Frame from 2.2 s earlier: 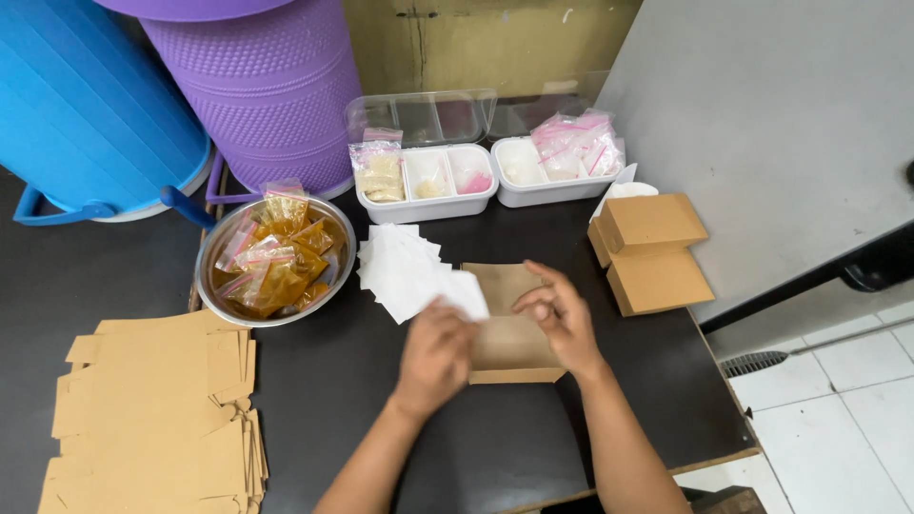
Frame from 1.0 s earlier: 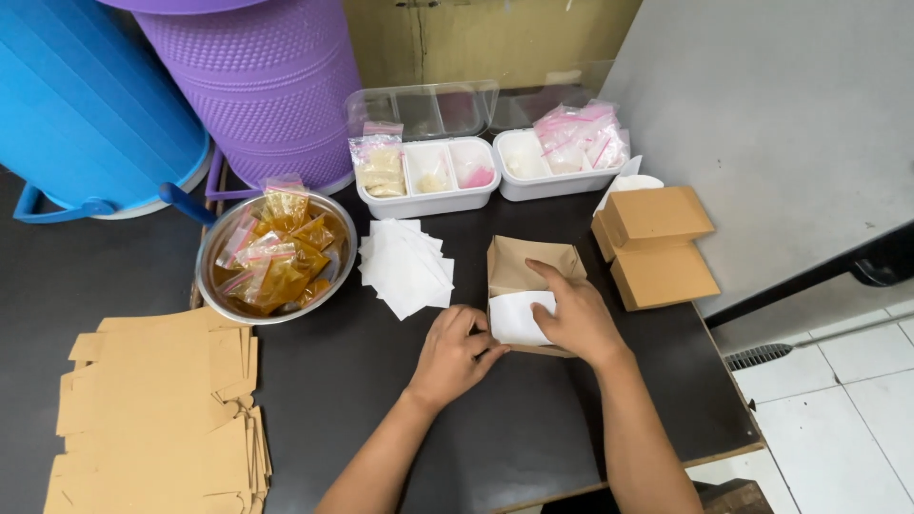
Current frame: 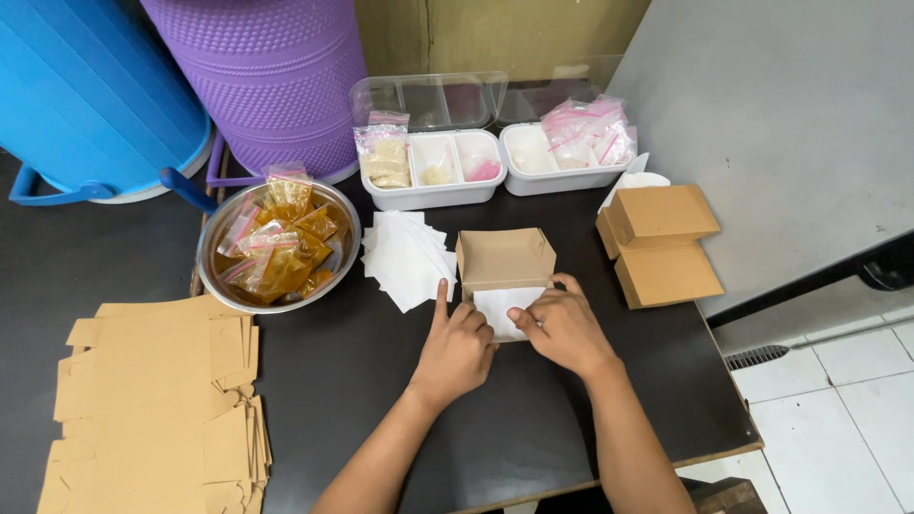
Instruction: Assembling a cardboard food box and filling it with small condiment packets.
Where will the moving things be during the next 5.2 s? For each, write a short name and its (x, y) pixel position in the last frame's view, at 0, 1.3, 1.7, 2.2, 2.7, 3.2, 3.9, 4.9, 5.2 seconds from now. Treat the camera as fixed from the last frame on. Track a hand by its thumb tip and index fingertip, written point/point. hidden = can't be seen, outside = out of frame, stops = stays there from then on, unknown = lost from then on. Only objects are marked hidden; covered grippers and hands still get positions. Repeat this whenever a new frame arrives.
open brown cardboard food box: (507, 284) (503, 283) (496, 281) (488, 286) stops
white paper liner sheet: (508, 311) (500, 302) (496, 310) (487, 312) stops
zip packet of cream powder: (384, 158) (384, 158) (384, 158) (384, 158) (384, 158) (384, 158) (391, 156) (475, 282) (501, 317)
left hand: (497, 344)/(488, 338) (484, 348)/(492, 333) (483, 350)/(488, 321) (502, 360)/(481, 313) (499, 358)/(470, 317) (457, 305)/(465, 303) (382, 141)/(371, 133) (455, 265)/(448, 261) (488, 297)/(487, 303)
right hand: (508, 311)/(528, 331) (486, 318)/(497, 312) (505, 303)/(508, 296) (490, 327)/(492, 310) (487, 331)/(490, 307) (510, 293)/(525, 313) (413, 137)/(417, 129) (486, 253)/(485, 248) (509, 300)/(511, 301)

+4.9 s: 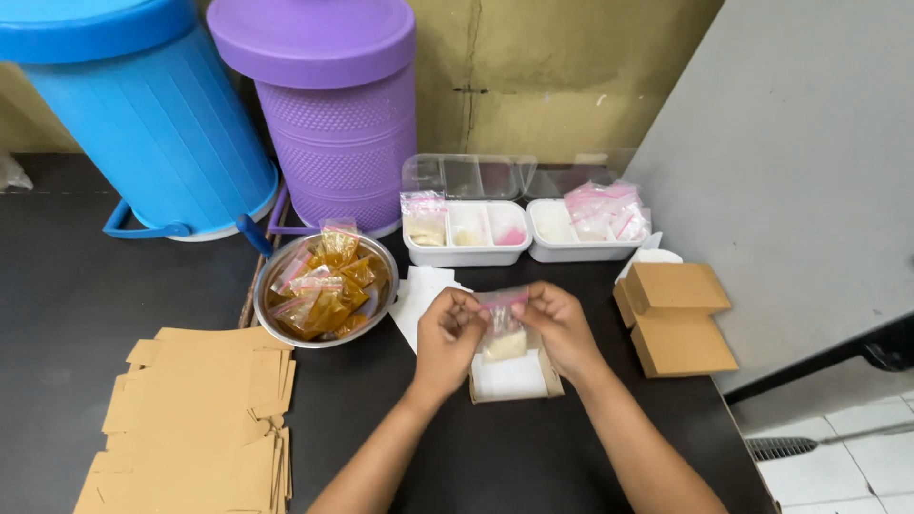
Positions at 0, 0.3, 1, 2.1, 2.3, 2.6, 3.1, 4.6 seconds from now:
zip packet of cream powder: (503, 328) (525, 363) (543, 400) (539, 404) (515, 378) (516, 384) (516, 387) (513, 371)
left hand: (486, 311)/(480, 307) (513, 344)/(512, 350) (533, 396)/(535, 399) (526, 382)/(531, 381) (501, 356)/(502, 353) (505, 363)/(507, 364) (507, 368)/(509, 376) (497, 360)/(498, 354)
right hand: (513, 304)/(513, 299) (532, 350)/(533, 351) (570, 425)/(585, 443) (533, 387)/(537, 379) (508, 352)/(511, 349) (507, 363)/(509, 359) (511, 369)/(515, 367) (525, 355)/(526, 353)

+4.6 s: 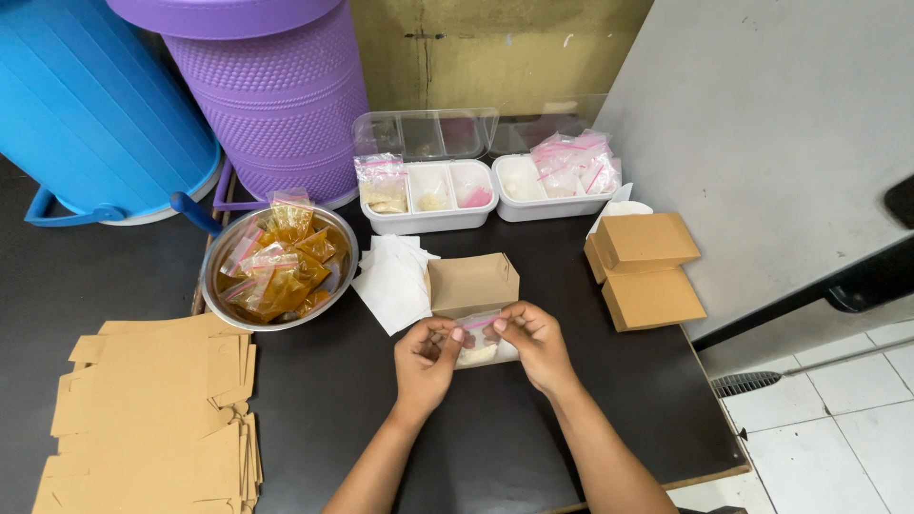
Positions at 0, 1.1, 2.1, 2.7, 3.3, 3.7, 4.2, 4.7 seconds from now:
zip packet of cream powder: (478, 340) (477, 347) (472, 354) (485, 346) (485, 354) (483, 359) stops
left hand: (462, 329)/(463, 324) (477, 336)/(475, 331) (476, 346)/(477, 344) (463, 340)/(462, 342) (458, 337)/(464, 340) (472, 345)/(471, 339) (468, 342)/(467, 346) (472, 343)/(470, 360)
right hand: (491, 322)/(492, 320) (485, 336)/(484, 332) (492, 334)/(490, 342) (509, 324)/(503, 331) (508, 327)/(505, 331) (474, 343)/(484, 341) stops

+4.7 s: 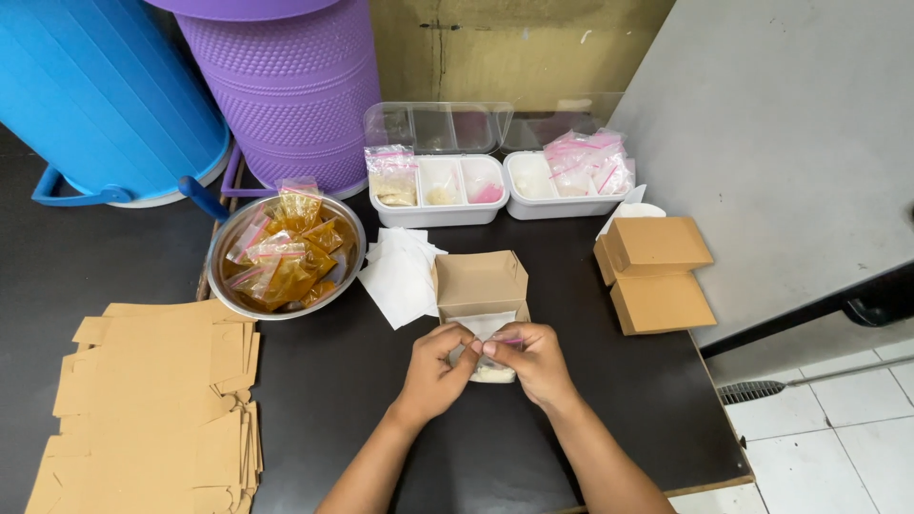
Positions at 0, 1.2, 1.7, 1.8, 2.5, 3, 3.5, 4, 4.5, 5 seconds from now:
zip packet of cream powder: (494, 361) (488, 351) (487, 355) (487, 355) (473, 327) (470, 333) (476, 328) (474, 327) (471, 352) (471, 352)
left hand: (479, 341)/(477, 359) (483, 342)/(485, 332) (484, 337)/(483, 343) (482, 335)/(487, 341) (469, 327)/(470, 289) (459, 340)/(466, 302) (470, 355)/(472, 346) (465, 343)/(468, 340) (274, 305)/(260, 298) (273, 283)/(269, 283)
right hand: (478, 347)/(487, 341) (497, 333)/(501, 338) (491, 338)/(503, 340) (498, 333)/(509, 337) (482, 330)/(491, 322) (478, 347)/(478, 304) (477, 344)/(482, 355) (479, 340)/(475, 340) (363, 324)/(350, 303) (299, 275)/(288, 252)

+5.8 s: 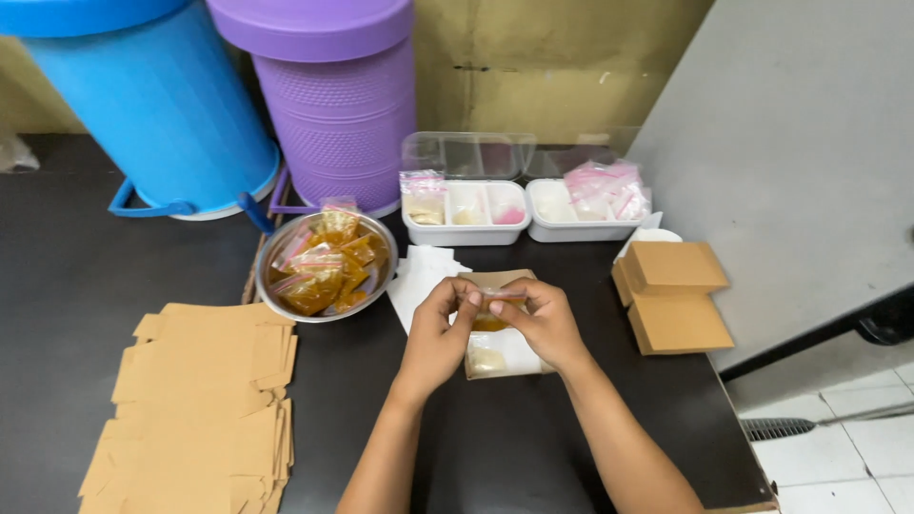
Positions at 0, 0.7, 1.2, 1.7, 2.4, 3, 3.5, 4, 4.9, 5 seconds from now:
zip packet of orange sauce: (491, 313) (553, 314) (543, 312) (531, 325) (539, 327) (539, 329) (529, 337) stops
left hand: (474, 295)/(480, 297) (505, 324)/(509, 321) (503, 315)/(508, 319) (505, 325)/(504, 316) (501, 321)/(504, 317) (496, 332)/(501, 310) (495, 334)/(505, 320) (514, 358)/(506, 360) (522, 367)/(503, 377) (511, 350)/(505, 353)
right hand: (489, 308)/(493, 297) (508, 329)/(517, 323) (520, 319)/(522, 317) (509, 326)/(509, 317) (512, 326)/(516, 326) (509, 325)/(505, 319) (513, 334)/(511, 333) (517, 324)/(515, 321) (521, 324)/(519, 320) (524, 321)/(520, 315)

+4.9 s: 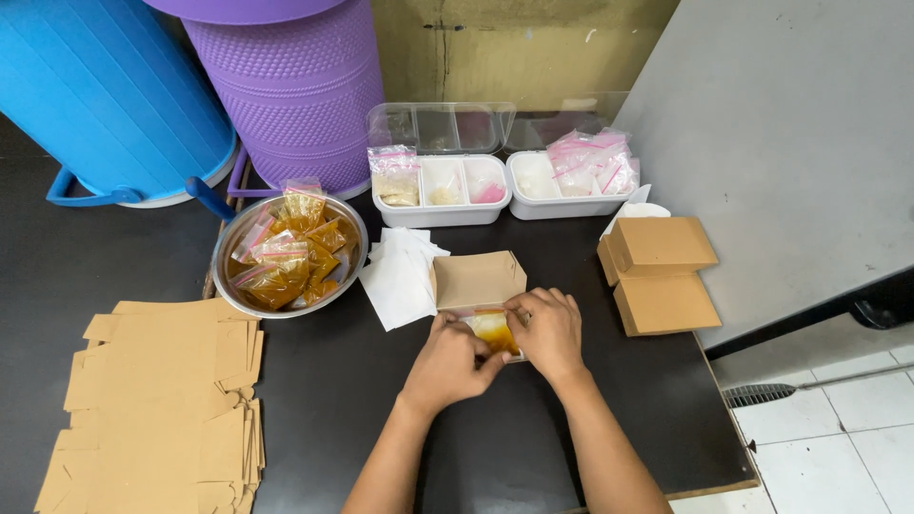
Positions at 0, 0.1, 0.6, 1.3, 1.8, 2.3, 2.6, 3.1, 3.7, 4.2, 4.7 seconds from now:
zip packet of white powder: hidden hidden hidden hidden (483, 190) (481, 219) (488, 293) (502, 332) (497, 337) (484, 325) (495, 331)
left hand: (509, 359)/(490, 368) (498, 342)/(492, 345) (450, 295)/(459, 301) (494, 217)/(493, 198) (469, 180)/(471, 169) (474, 212)/(468, 193) (485, 279)/(486, 276) (501, 320)/(503, 317) (489, 328)/(488, 321) (487, 324)/(486, 319) (483, 320)/(490, 322)
right hand: (511, 315)/(509, 310) (513, 312)/(510, 305) (534, 285)/(522, 295) (531, 220)/(523, 198) (493, 181)/(493, 175) (493, 206)/(492, 196) (500, 278)/(501, 267) (505, 316)/(508, 316) (515, 325)/(516, 318) (517, 334)/(529, 337) (524, 348)/(537, 347)

